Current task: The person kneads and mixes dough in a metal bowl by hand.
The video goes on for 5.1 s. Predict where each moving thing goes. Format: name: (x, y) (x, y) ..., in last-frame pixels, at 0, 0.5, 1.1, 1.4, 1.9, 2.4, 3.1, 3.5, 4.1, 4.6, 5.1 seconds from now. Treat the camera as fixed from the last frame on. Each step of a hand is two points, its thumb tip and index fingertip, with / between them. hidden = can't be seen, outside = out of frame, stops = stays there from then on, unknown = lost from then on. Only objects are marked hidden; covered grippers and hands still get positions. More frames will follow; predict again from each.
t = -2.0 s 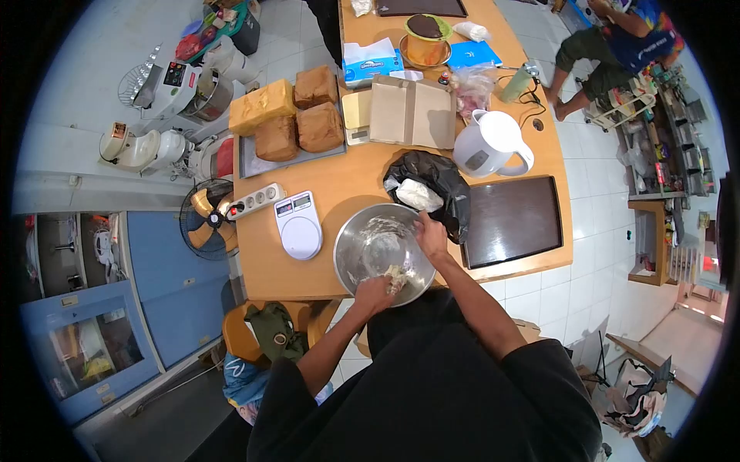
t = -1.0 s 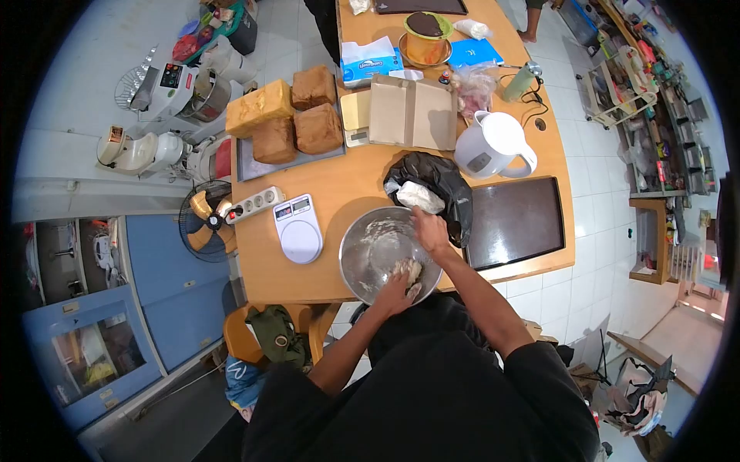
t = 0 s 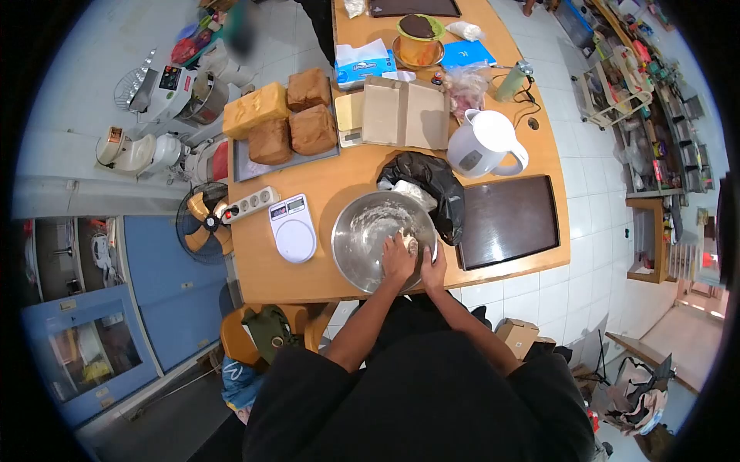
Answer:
stainless steel mixing bowl: (384, 243) (387, 256) (382, 262) (379, 254) (375, 260) (376, 256) (375, 256) (375, 259) (374, 256) (375, 256) (375, 262)
lump of pale dough: (407, 246) (411, 256) (406, 247) (406, 260) (385, 268) (390, 244) (388, 283) (392, 258) (394, 264) (392, 265) (393, 271)
left hand: (414, 244)/(398, 234) (412, 270)/(404, 258) (419, 249)/(398, 231) (418, 278)/(414, 260) (399, 269)/(392, 260) (402, 241)/(383, 224) (396, 288)/(392, 281) (408, 259)/(399, 248) (408, 269)/(394, 248) (390, 267)/(379, 250) (396, 282)/(392, 258)
right hand: (428, 248)/(429, 239) (430, 244)/(432, 232) (423, 240)/(421, 228) (419, 234)/(419, 221) (413, 235)/(413, 223) (418, 236)/(417, 226) (416, 232)/(417, 223) (412, 233)/(413, 219) (414, 234)/(417, 226) (414, 233)/(416, 220) (413, 238)/(413, 226)

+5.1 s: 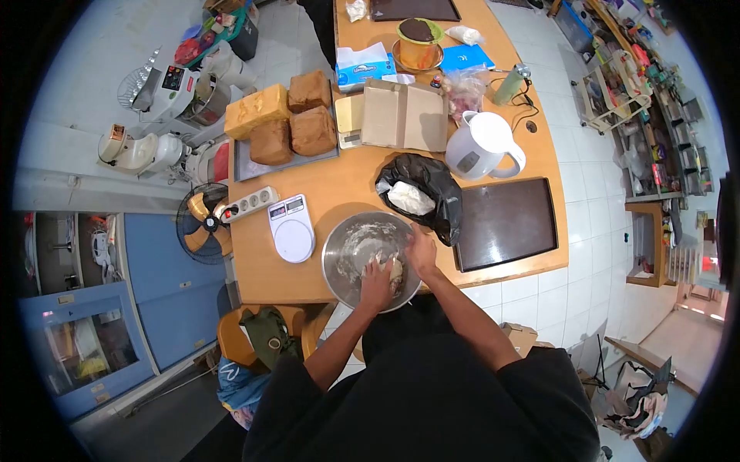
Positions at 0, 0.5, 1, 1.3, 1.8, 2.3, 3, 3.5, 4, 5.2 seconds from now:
lump of pale dough: (391, 271) (384, 280) (370, 269) (377, 276) (383, 263) (390, 266) (404, 261) (398, 255) (392, 271) (392, 260)
left hand: (394, 283)/(390, 259) (383, 291)/(379, 273) (366, 261)/(351, 249) (387, 274)/(374, 268) (376, 266)/(368, 251) (390, 273)/(381, 264) (403, 278)/(402, 264) (413, 255)/(404, 235) (403, 279)/(395, 259) (405, 263)/(389, 243)
right hand: (410, 239)/(411, 227) (412, 231)/(414, 223) (416, 237)/(418, 231) (415, 243)/(418, 233) (413, 249)/(416, 242) (413, 248)/(417, 241) (422, 232)/(423, 221) (412, 229)/(414, 222) stops

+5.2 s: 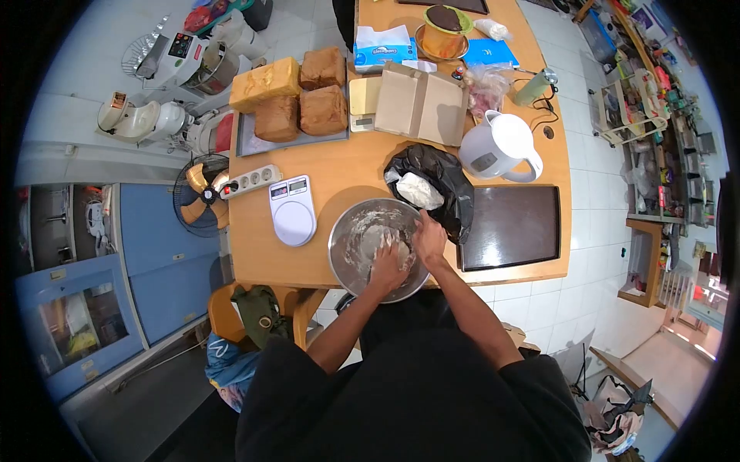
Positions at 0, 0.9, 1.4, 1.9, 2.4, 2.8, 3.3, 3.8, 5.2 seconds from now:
left hand: (408, 257)/(393, 235) (394, 222)/(384, 220) (407, 256)/(396, 239) (386, 271)/(379, 256) (400, 256)/(398, 233) (395, 243)/(402, 236) (380, 261)/(388, 248) (393, 271)/(391, 259) (403, 272)/(399, 259)
right hand: (419, 224)/(420, 216) (413, 223)/(414, 212) (413, 221)/(415, 214) (413, 218)/(414, 206) (414, 244)/(422, 233) (417, 244)/(418, 231) (419, 235)/(419, 223) (419, 233)/(419, 222) (419, 225)/(421, 211)

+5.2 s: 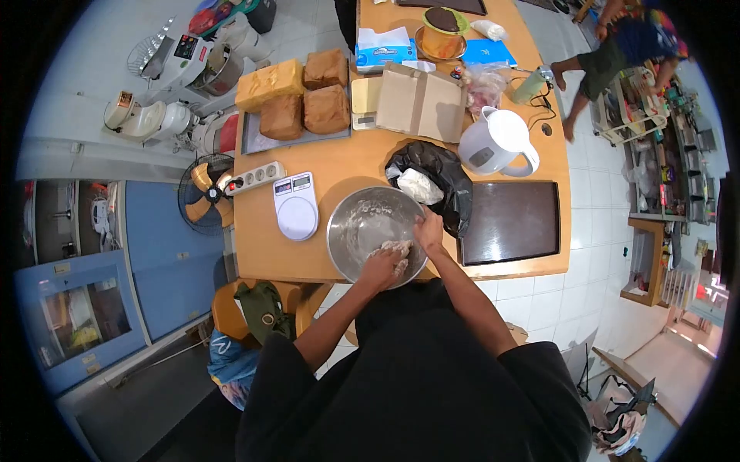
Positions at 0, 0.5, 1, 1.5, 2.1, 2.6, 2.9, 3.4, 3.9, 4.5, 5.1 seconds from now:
lump of pale dough: (395, 254) (391, 251) (394, 238) (398, 252) (388, 257) (391, 244) (388, 243) (386, 244) (380, 252) (385, 245) (388, 225)
left hand: (404, 264)/(400, 252) (398, 245)/(387, 244) (392, 210)/(384, 210) (407, 255)/(399, 240) (389, 247)/(379, 257) (394, 212)/(389, 221) (387, 201)/(384, 217) (399, 230)/(394, 217) (385, 272)/(381, 265) (394, 244)/(393, 236) (394, 201)/(388, 208)

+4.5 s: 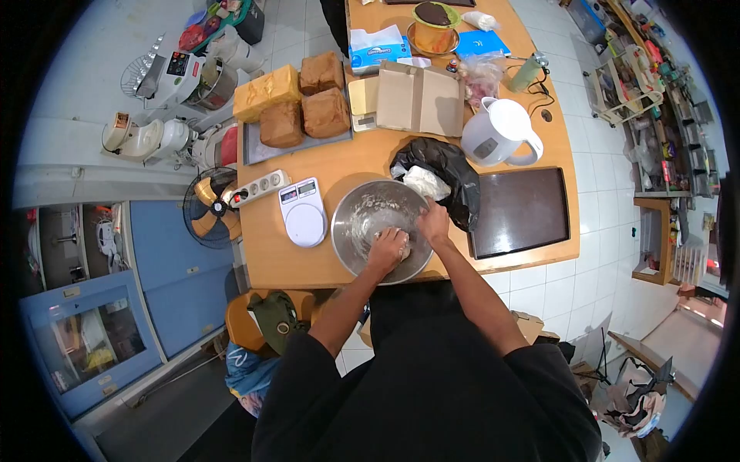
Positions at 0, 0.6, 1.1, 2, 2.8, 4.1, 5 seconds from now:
lump of pale dough: (397, 245) (398, 224) (388, 228) (393, 242) (397, 223) (393, 254) (403, 216)
left hand: (405, 243)/(403, 235) (401, 200)/(396, 207) (406, 197)/(395, 197) (394, 230)/(402, 215) (387, 208)/(396, 199) (389, 255)/(381, 247) (396, 196)/(396, 199)

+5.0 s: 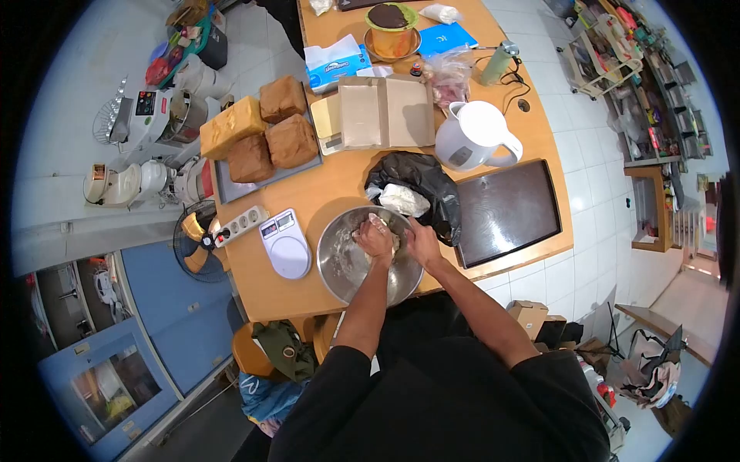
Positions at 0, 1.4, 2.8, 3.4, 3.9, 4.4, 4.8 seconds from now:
lump of pale dough: (384, 237) (380, 271) (379, 239) (380, 279) (387, 272) (388, 265) (377, 248)
left hand: (374, 218)/(375, 220) (387, 283)/(386, 271) (391, 229)/(373, 220) (394, 283)/(380, 277) (400, 267)/(390, 262) (397, 245)/(393, 242) (368, 222)/(367, 226)

